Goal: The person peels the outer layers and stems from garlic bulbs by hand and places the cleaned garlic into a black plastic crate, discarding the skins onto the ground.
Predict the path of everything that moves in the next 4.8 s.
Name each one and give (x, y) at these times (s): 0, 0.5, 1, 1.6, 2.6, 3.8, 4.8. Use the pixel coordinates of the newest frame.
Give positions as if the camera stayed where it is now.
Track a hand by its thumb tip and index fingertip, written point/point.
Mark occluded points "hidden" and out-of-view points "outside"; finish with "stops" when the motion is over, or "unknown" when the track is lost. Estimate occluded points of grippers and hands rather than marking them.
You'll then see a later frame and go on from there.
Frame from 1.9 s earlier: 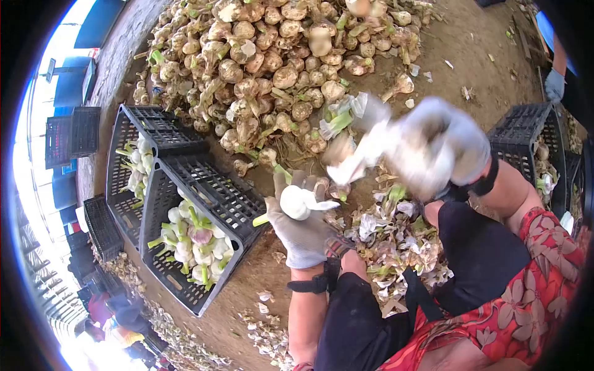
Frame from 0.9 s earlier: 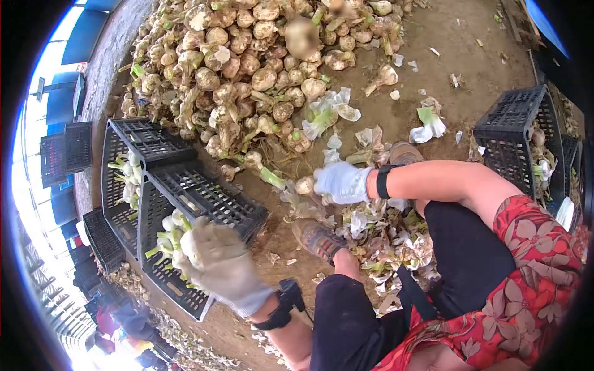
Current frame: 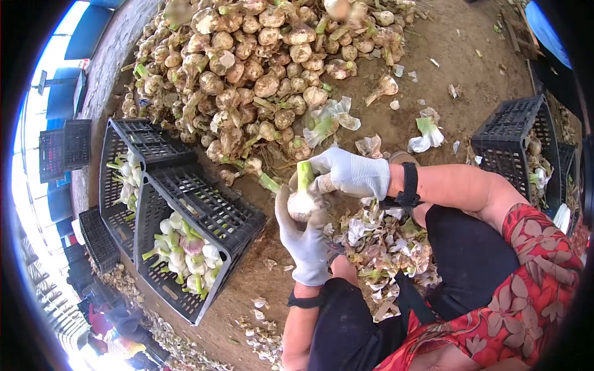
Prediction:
garlic bulb with green stem: (303, 202) (294, 185) (307, 198) (301, 203) (304, 207) (289, 210) hidden
left hand: (320, 208)/(283, 188) (314, 206)/(271, 186) (291, 204)/(299, 187) (300, 219)/(283, 190) (310, 215)/(288, 192) (262, 209)/(276, 192) (333, 195)/(292, 173)
right hand: (311, 193)/(301, 189) (322, 210)/(307, 204) (329, 218)/(312, 217) (294, 198)/(303, 190) (320, 198)/(316, 190) (319, 216)/(301, 186) (309, 168)/(298, 172)

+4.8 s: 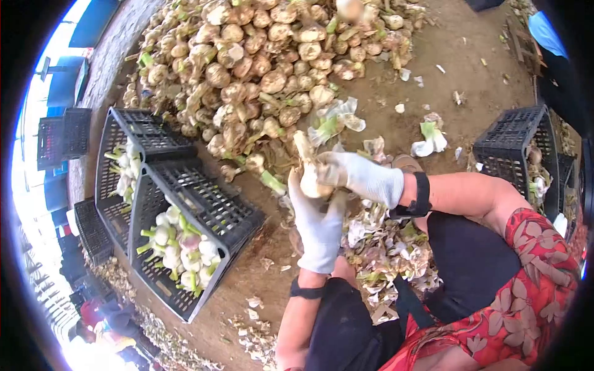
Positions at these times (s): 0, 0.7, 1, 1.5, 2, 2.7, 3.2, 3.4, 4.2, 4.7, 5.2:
garlic bulb with pale stem: (315, 180) (315, 206) (318, 209) (307, 213) (308, 228) (316, 218) (287, 216) (235, 219) hidden hidden hidden
garlic bulb with long stem: hidden hidden hidden hidden (307, 191) (307, 191) (307, 191) (307, 191) (316, 191) (323, 190) (323, 199)
long white garlic peel: hidden hidden hidden hidden (324, 236) (332, 223) (354, 180) (391, 239) hidden hidden hidden
left hand: (338, 194)/(298, 170) (334, 211)/(289, 186) (339, 218)/(290, 190) (264, 205)/(312, 191) (279, 210)/(309, 195) (314, 207)/(323, 195) (263, 212)/(274, 189) (224, 222)/(224, 197) (316, 201)/(315, 181) (317, 187)/(316, 170) (325, 201)/(313, 178)
right hand: (318, 166)/(305, 169) (319, 198)/(317, 194) (330, 203)/(323, 197) (325, 202)/(317, 200) (331, 235)/(321, 235) (334, 227)/(332, 227) (371, 187)/(366, 171) (417, 238)/(398, 234) (369, 198)/(358, 188) (322, 198)/(324, 172) (330, 185)/(332, 190)

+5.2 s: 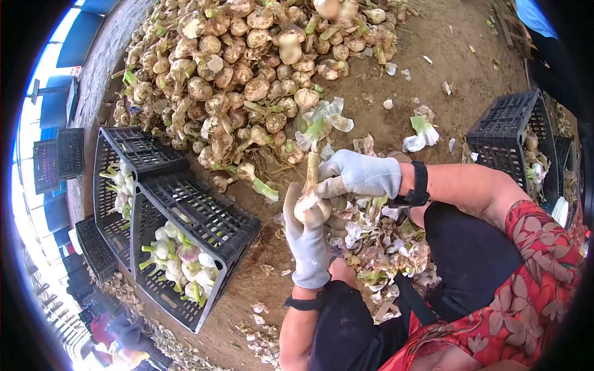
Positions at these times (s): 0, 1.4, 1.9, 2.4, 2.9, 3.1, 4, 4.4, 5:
garlic bulb with long stem: (311, 207) (343, 234) (303, 196) (308, 137) (163, 255) hidden hidden hidden hidden
brown-skinned garlic bulb: (292, 152) (292, 152) (292, 152) (292, 152) (292, 152) (292, 152) (319, 161) (318, 179) (295, 194)
white and green garlic husk: (321, 122) (321, 122) (321, 122) (316, 125) (312, 127) (321, 189) hidden hidden hidden
left hand: (311, 212)/(301, 185) (337, 241)/(349, 211) (286, 200)/(299, 191) (355, 223)/(341, 202) (170, 247)/(141, 252) (171, 239)/(147, 228) (336, 164)/(309, 142) (327, 180)/(310, 161) (281, 198)/(282, 178)
right hand: (316, 193)/(320, 197) (310, 159)/(311, 174) (327, 225)/(299, 200) (329, 98)/(313, 120) (318, 130)/(313, 106) (332, 205)/(321, 194) (313, 144)/(315, 147) (323, 160)/(321, 164) (309, 202)/(306, 198)

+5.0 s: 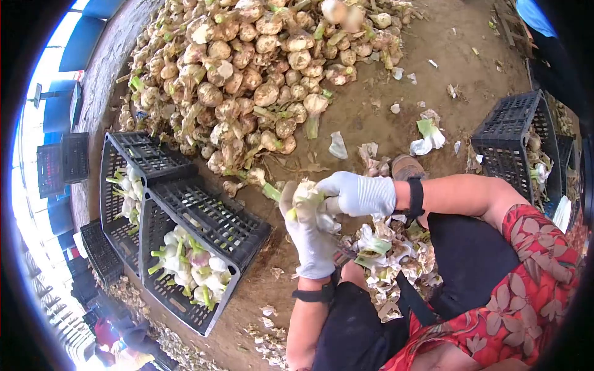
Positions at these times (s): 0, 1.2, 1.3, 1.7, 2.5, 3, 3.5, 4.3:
brown-skinned garlic bulb: (307, 198) (272, 208) (278, 203) (293, 194) (161, 268) hidden hidden hidden
garlic bulb with thick green stem: (315, 105) (315, 105) (315, 105) (315, 105) (314, 105) (321, 154) (319, 184) (319, 203)
left hand: (296, 204)/(296, 184) (242, 221)/(256, 200) (253, 215)/(269, 198) (270, 201)/(282, 186) (166, 283)/(168, 242) (312, 194)/(302, 185) (337, 195)/(301, 180) (324, 208)/(307, 181)
right hand: (322, 207)/(318, 203) (347, 229)/(341, 216) (329, 228)/(323, 210) (305, 203)/(308, 192) (320, 110)/(312, 84) (316, 139)/(318, 123) (309, 178)/(313, 176) (318, 189)/(316, 191)

